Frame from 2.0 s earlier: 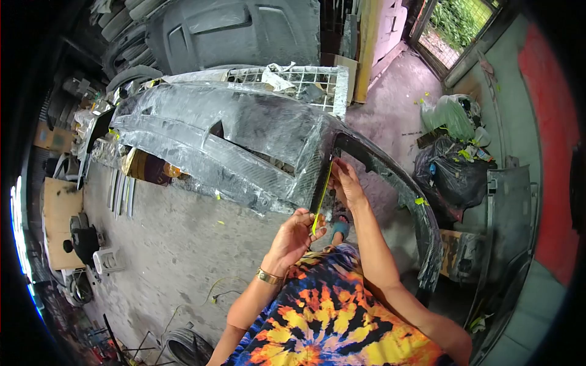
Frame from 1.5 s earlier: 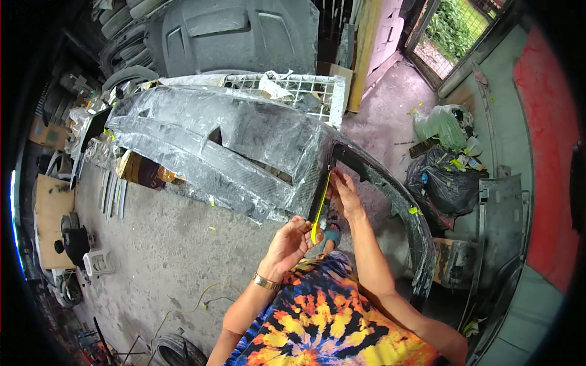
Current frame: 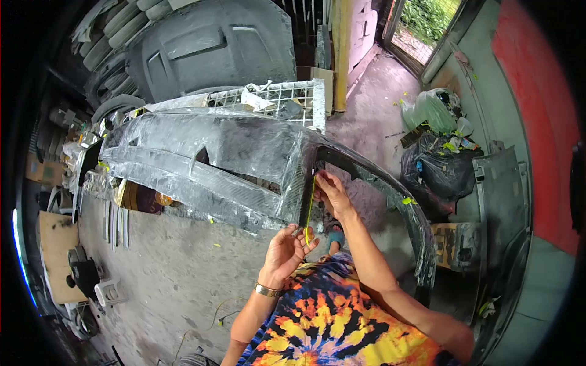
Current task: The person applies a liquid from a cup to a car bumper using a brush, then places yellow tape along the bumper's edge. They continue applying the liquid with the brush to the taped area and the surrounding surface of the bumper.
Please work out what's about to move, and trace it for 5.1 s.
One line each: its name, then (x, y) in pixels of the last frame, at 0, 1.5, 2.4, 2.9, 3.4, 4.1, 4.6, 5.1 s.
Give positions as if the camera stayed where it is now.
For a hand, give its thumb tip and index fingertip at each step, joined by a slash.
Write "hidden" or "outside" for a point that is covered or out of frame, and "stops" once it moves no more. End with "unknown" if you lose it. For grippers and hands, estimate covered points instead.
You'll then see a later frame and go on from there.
left hand: (291, 227)/(297, 231) (291, 236)/(301, 234) (299, 245)/(305, 248) (298, 243)/(307, 244) (297, 245)/(306, 244) (297, 244)/(305, 244) (295, 241)/(299, 238) (292, 242)/(296, 240)
right hand: (319, 176)/(317, 183) (348, 207)/(335, 193) (338, 213)/(334, 194) (340, 219)/(332, 199) (336, 227)/(330, 207) (330, 237)/(328, 215) (324, 250)/(325, 228) (329, 249)/(326, 229)

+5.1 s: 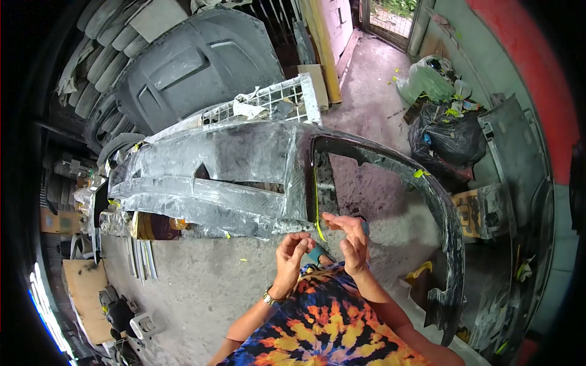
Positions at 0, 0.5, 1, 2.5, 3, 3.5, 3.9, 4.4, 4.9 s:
left hand: (305, 240)/(309, 237) (305, 242)/(310, 240) (308, 243)/(312, 240) (305, 246)/(308, 242) (306, 248)/(309, 242) (306, 251)/(310, 245) (308, 253)/(310, 246) (310, 253)/(312, 247) (311, 244)/(307, 235)
right hand: (342, 239)/(336, 220) (346, 214)/(338, 192) (341, 201)/(334, 181) (339, 197)/(333, 178) (342, 218)/(334, 199) (339, 228)/(335, 209) (339, 232)/(335, 211) (339, 246)/(336, 224) (331, 257)/(331, 233)

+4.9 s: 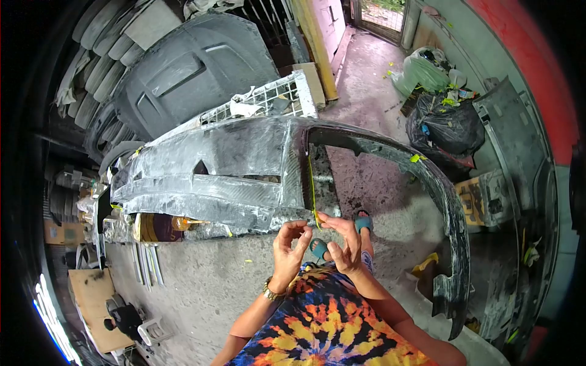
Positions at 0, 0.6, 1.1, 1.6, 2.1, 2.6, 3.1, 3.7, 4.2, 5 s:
left hand: (309, 232)/(306, 224) (307, 228)/(301, 224) (308, 230)/(308, 217) (312, 227)/(310, 214) (314, 229)/(312, 215) (313, 228)/(310, 214) (311, 232)/(308, 214) (309, 238)/(306, 220) (310, 248)/(309, 245) (260, 294)/(262, 297)
right hand: (329, 243)/(329, 220) (330, 239)/(329, 216) (331, 236)/(329, 214) (332, 235)/(329, 212) (331, 235)/(328, 214) (332, 206)/(325, 200) (335, 205)/(322, 192) (335, 206)/(325, 186) (345, 192)/(343, 180) (375, 273)/(376, 272)

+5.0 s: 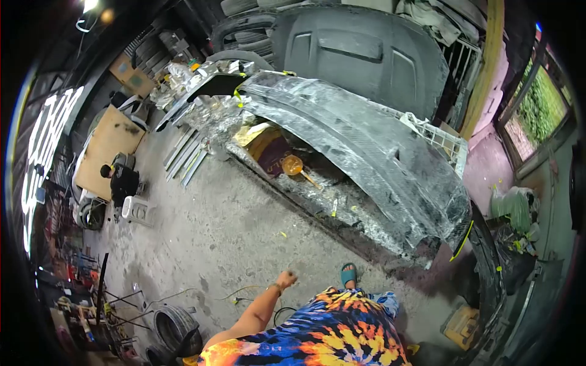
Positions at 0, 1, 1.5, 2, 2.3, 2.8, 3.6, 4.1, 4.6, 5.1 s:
clear plastic cup of amber liquid: (292, 166) (292, 166) (288, 171) (230, 182) (199, 177) (187, 142) (204, 94) (213, 81) (222, 68) (225, 75)
small wooden-handled brush: (310, 179) (305, 174) (305, 183) (300, 238) (254, 208) (190, 134) (200, 92) (207, 85) (231, 69) (239, 79)
left hand: (298, 276)/(296, 280) (288, 169)/(283, 170) (284, 177)/(281, 171) (224, 194)/(221, 171) (195, 187)/(192, 172) (183, 149)/(184, 139) (199, 101)/(199, 93) (209, 89)/(209, 78) (217, 73)/(221, 63) (219, 80)/(223, 72)
right hand: (396, 327)/(395, 327) (308, 179)/(311, 173) (301, 190)/(306, 189) (300, 244)/(304, 240) (257, 210)/(260, 209) (191, 136)/(195, 135) (199, 96)/(199, 90) (205, 88)/(206, 83) (232, 64)/(233, 66) (241, 74)/(242, 76)

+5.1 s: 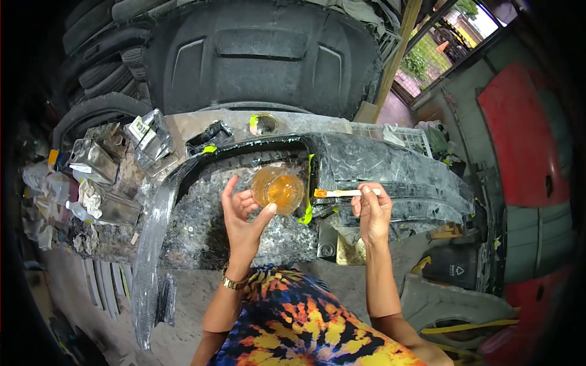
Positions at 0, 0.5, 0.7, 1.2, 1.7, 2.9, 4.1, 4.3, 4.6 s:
clear plastic cup of amber liquid: (278, 190) (257, 220) (258, 224) (255, 223) (253, 222) (284, 179) (260, 204) stops
small wooden-handled brush: (345, 193) (342, 196) (339, 198) (339, 188) (337, 182) (342, 182) (335, 181) (337, 168) (337, 158)
left hand: (273, 208)/(237, 178) (252, 235)/(220, 211) (253, 238)/(223, 214) (251, 238)/(221, 212) (249, 236)/(219, 211) (282, 195)/(246, 167) (258, 219)/(225, 196) stops
right hand: (367, 187)/(362, 188) (361, 190)/(356, 192) (356, 193)/(353, 194) (358, 179)/(353, 182) (353, 169)/(350, 173) (367, 176)/(360, 179) (351, 173)/(348, 175) (350, 160)/(348, 162) (350, 153)/(347, 154)

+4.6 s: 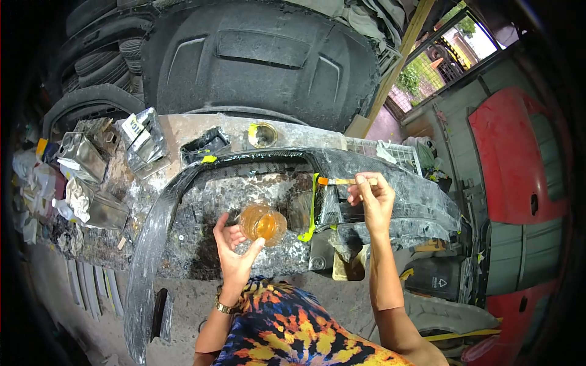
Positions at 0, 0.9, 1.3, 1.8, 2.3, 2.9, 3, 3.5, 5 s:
clear plastic cup of amber liquid: (263, 225) (261, 226) (260, 227) (259, 228) (263, 231) (264, 234) (266, 233) (258, 232) (255, 235)
small wooden-handled brush: (346, 181) (339, 194) (336, 188) (336, 201) (340, 195) (345, 220) (345, 204) (337, 185) (344, 211)
right hand: (359, 178)/(356, 178) (346, 196)/(348, 192) (341, 191)/(344, 188) (339, 205)/(343, 200) (346, 207)/(348, 200) (350, 233)/(353, 226) (354, 216)/(356, 208) (346, 196)/(347, 190) (351, 226)/(353, 217)

